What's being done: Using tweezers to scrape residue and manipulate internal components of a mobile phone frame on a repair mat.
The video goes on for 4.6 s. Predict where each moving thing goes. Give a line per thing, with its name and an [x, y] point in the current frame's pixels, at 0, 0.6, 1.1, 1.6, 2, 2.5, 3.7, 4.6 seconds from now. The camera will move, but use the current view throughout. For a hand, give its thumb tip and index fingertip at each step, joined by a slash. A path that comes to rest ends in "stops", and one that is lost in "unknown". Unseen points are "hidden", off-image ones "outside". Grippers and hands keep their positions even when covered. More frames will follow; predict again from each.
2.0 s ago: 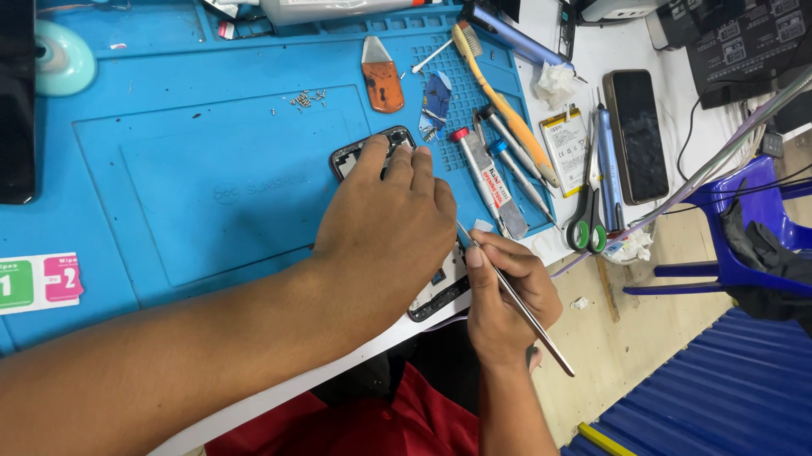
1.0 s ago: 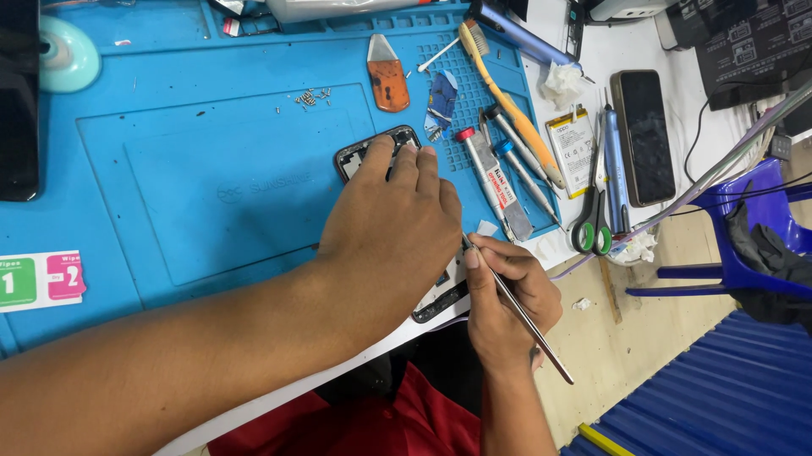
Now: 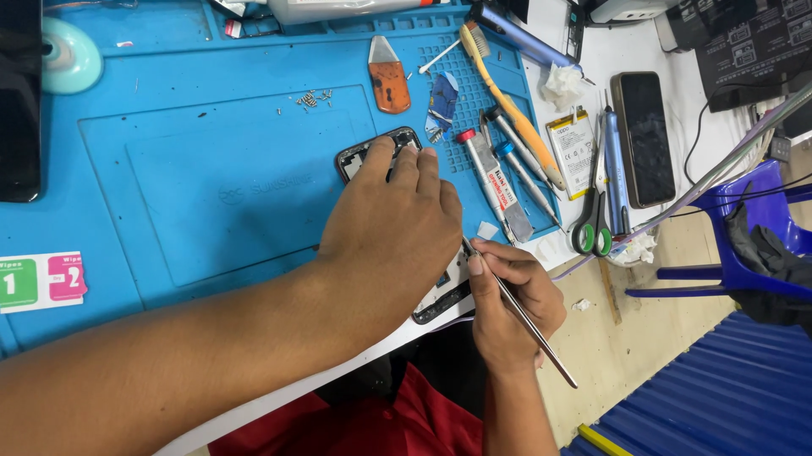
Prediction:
metal tweezers: [520, 312] [517, 308] [523, 301] [544, 304] [547, 307] [546, 307] [525, 311] [511, 299]
left hand: [437, 231]/[439, 180] [443, 229]/[440, 179] [440, 211]/[440, 223] [456, 208]/[449, 218] [463, 243]/[454, 228] [474, 216]/[469, 213] [465, 207]/[463, 194] [457, 192]/[446, 205]
right hand: [477, 259]/[486, 263] [472, 254]/[481, 258] [480, 252]/[489, 253] [501, 253]/[506, 260] [509, 256]/[513, 260] [509, 258]/[514, 263] [481, 258]/[491, 262] [470, 248]/[480, 257]

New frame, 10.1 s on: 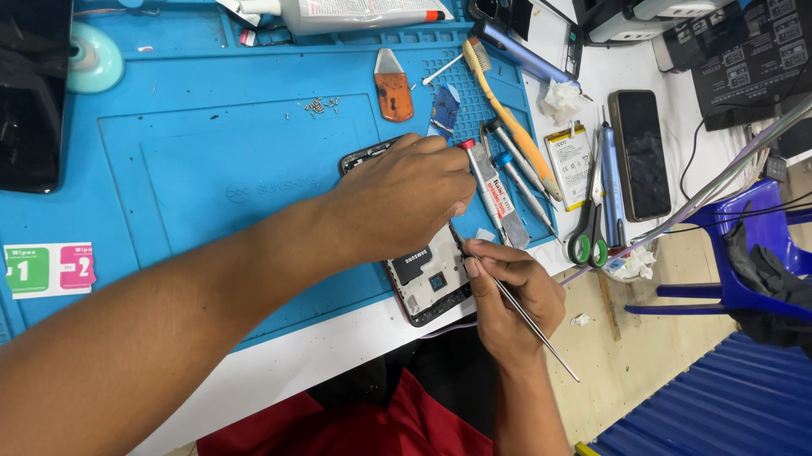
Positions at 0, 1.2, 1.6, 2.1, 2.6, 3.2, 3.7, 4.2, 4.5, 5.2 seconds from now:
metal tweezers: [518, 308] [514, 305] [519, 305] [515, 305] [524, 301] [540, 306] [547, 312] stops
opened phone frame: [410, 231] [410, 231] [410, 230] [410, 231] [412, 231] [415, 232] [423, 236] [417, 234] [420, 234] [452, 243]
left hand: [465, 203]/[450, 208] [453, 217]/[442, 223] [452, 219]/[442, 224] [454, 219]/[445, 224] [458, 223]/[450, 226] [462, 207]/[448, 216] [480, 202]/[456, 195] [457, 219]/[454, 212] [470, 211]/[457, 197] [527, 194]/[516, 212]
right hand: [472, 259]/[484, 267] [466, 257]/[481, 264] [473, 260]/[488, 269] [469, 255]/[482, 265] [477, 255]/[493, 259] [502, 255]/[515, 262] [508, 255]/[519, 261] stops

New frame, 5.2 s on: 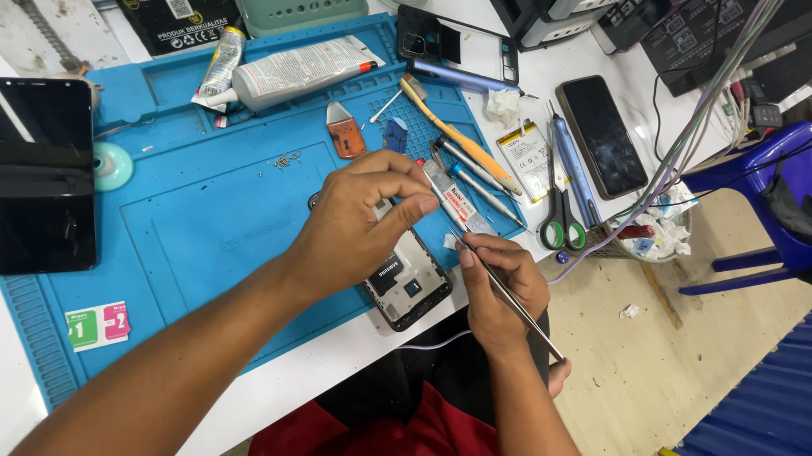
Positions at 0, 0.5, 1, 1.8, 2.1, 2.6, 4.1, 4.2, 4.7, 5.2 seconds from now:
metal tweezers: [506, 295] [499, 298] [484, 286] [474, 286] [474, 278] [478, 284] [470, 287] [466, 283] [475, 291] [461, 286]
left hand: [432, 195]/[432, 212] [405, 246]/[379, 144] [409, 267]/[371, 169] [409, 264]/[378, 180] [410, 264]/[376, 181] [401, 246]/[380, 179] [392, 230]/[380, 181] [390, 239]/[378, 179] [395, 240]/[377, 180] [390, 233]/[378, 180]
right hand: [463, 251]/[477, 254] [451, 259]/[464, 255] [435, 251]/[445, 259] [428, 250]/[436, 258] [429, 245]/[436, 247] [433, 253]/[445, 257] [425, 250]/[435, 258] [421, 246]/[432, 251] [432, 254]/[443, 261] [415, 245]/[428, 251]

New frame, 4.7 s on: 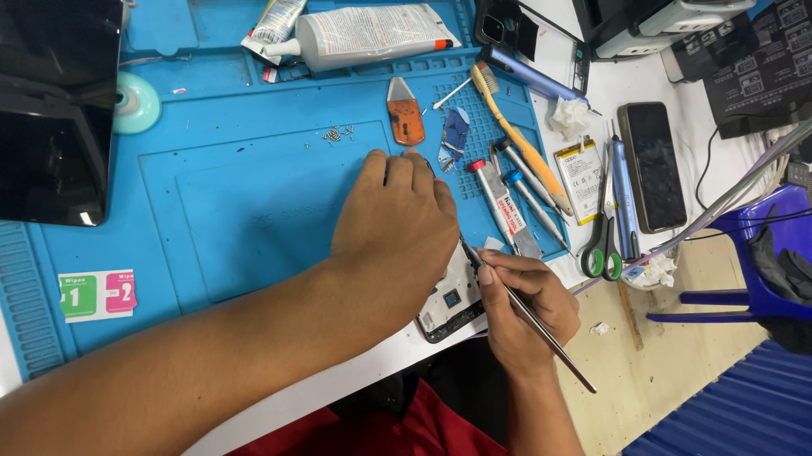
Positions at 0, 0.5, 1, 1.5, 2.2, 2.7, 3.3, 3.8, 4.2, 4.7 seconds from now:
metal tweezers: [529, 317] [517, 309] [518, 306] [532, 304] [520, 299] [529, 300] [519, 297] [530, 292] [532, 293] [537, 301]
left hand: [439, 243]/[431, 173] [435, 234]/[432, 173] [442, 242]/[434, 178] [445, 263]/[434, 175] [439, 231]/[433, 177] [447, 264]/[432, 174] [439, 226]/[435, 175] [441, 243]/[431, 173] [432, 215]/[444, 229] [426, 194]/[435, 208]
right hand: [486, 267]/[497, 278] [470, 255]/[483, 264] [473, 254]/[483, 262] [486, 248]/[494, 258] [470, 246]/[480, 254] [481, 247]/[491, 255] [469, 244]/[478, 252] [480, 244]/[492, 249] [482, 243]/[495, 250] [486, 246]/[499, 256]

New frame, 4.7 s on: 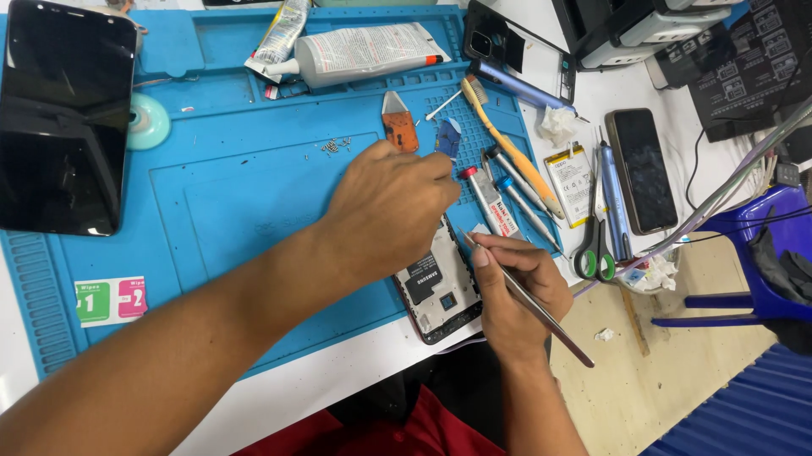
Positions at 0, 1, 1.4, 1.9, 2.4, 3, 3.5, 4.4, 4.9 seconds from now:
metal tweezers: [529, 300] [507, 298] [520, 300] [513, 303] [499, 295] [525, 306] [530, 306] [548, 310] [549, 309]
left hand: [420, 201]/[430, 214] [430, 270]/[428, 204] [429, 260]/[425, 213] [426, 241]/[431, 213] [431, 239]/[427, 221] [423, 243]/[429, 252] [452, 223]/[438, 227] [412, 307]/[455, 248] [447, 286]/[459, 237]
right hand: [478, 249]/[492, 258] [462, 248]/[471, 257] [473, 251]/[487, 259] [466, 253]/[478, 265] [456, 247]/[465, 251] [480, 251]/[491, 259] [484, 248]/[500, 255] [507, 256]/[513, 266] [509, 256]/[517, 267]

